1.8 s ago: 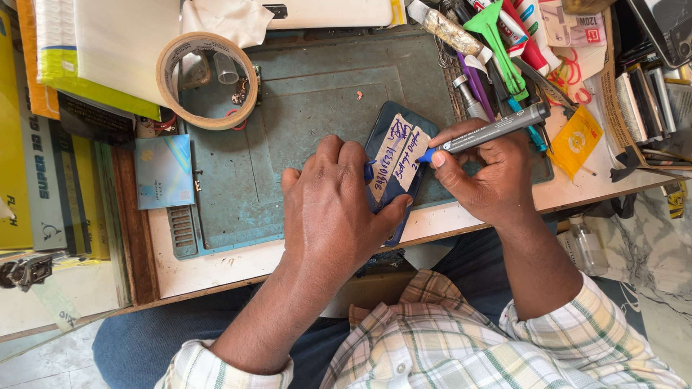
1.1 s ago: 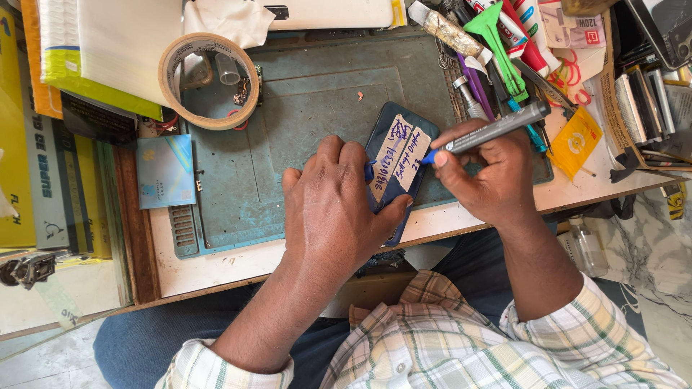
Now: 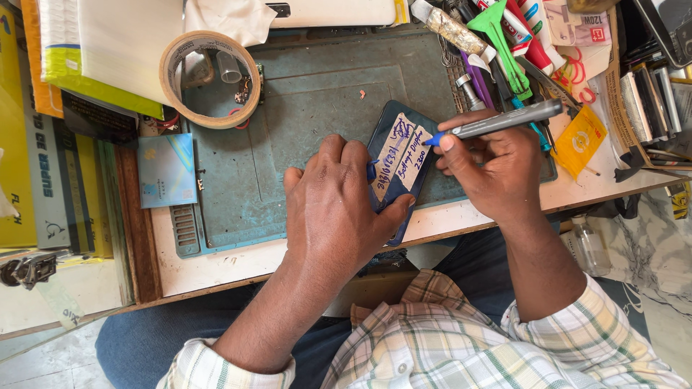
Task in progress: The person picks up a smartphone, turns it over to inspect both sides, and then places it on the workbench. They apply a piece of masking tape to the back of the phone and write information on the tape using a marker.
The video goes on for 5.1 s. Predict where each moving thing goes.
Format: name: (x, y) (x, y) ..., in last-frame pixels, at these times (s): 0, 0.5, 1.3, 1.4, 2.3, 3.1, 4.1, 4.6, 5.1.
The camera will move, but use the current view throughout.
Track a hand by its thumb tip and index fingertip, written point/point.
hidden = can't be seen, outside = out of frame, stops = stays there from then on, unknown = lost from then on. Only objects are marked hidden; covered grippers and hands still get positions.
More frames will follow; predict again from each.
grey marker with blue tip: (495, 124) (518, 122) (468, 187) (466, 188) (511, 135) (482, 166) (480, 161) stops
left hand: (403, 206)/(362, 170) (402, 205)/(361, 172) (419, 204)/(381, 150) (419, 207)/(382, 155) (426, 228)/(374, 167) (410, 224)/(369, 165) (411, 220)/(374, 170) stops
right hand: (443, 140)/(444, 131) (460, 133)/(462, 121) (440, 198)/(443, 170) (435, 200)/(439, 173) (460, 128)/(464, 106) (429, 182)/(426, 169) stops

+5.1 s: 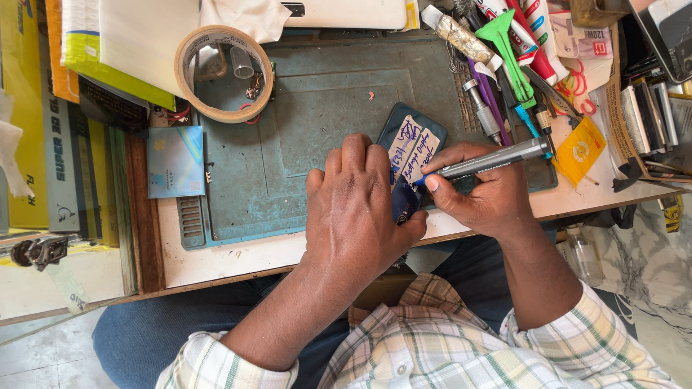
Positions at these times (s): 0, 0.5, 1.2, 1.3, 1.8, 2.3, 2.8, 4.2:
grey marker with blue tip: (482, 163) (482, 160) (481, 159) (487, 155) (482, 155) (487, 151) (487, 148) (508, 116)
right hand: (430, 182)/(430, 170) (429, 178)/(430, 170) (429, 176)/(431, 167) (431, 172)/(432, 164) (427, 172)/(430, 164) (429, 167)/(431, 160) (434, 159)/(435, 156) (449, 121)/(451, 117)

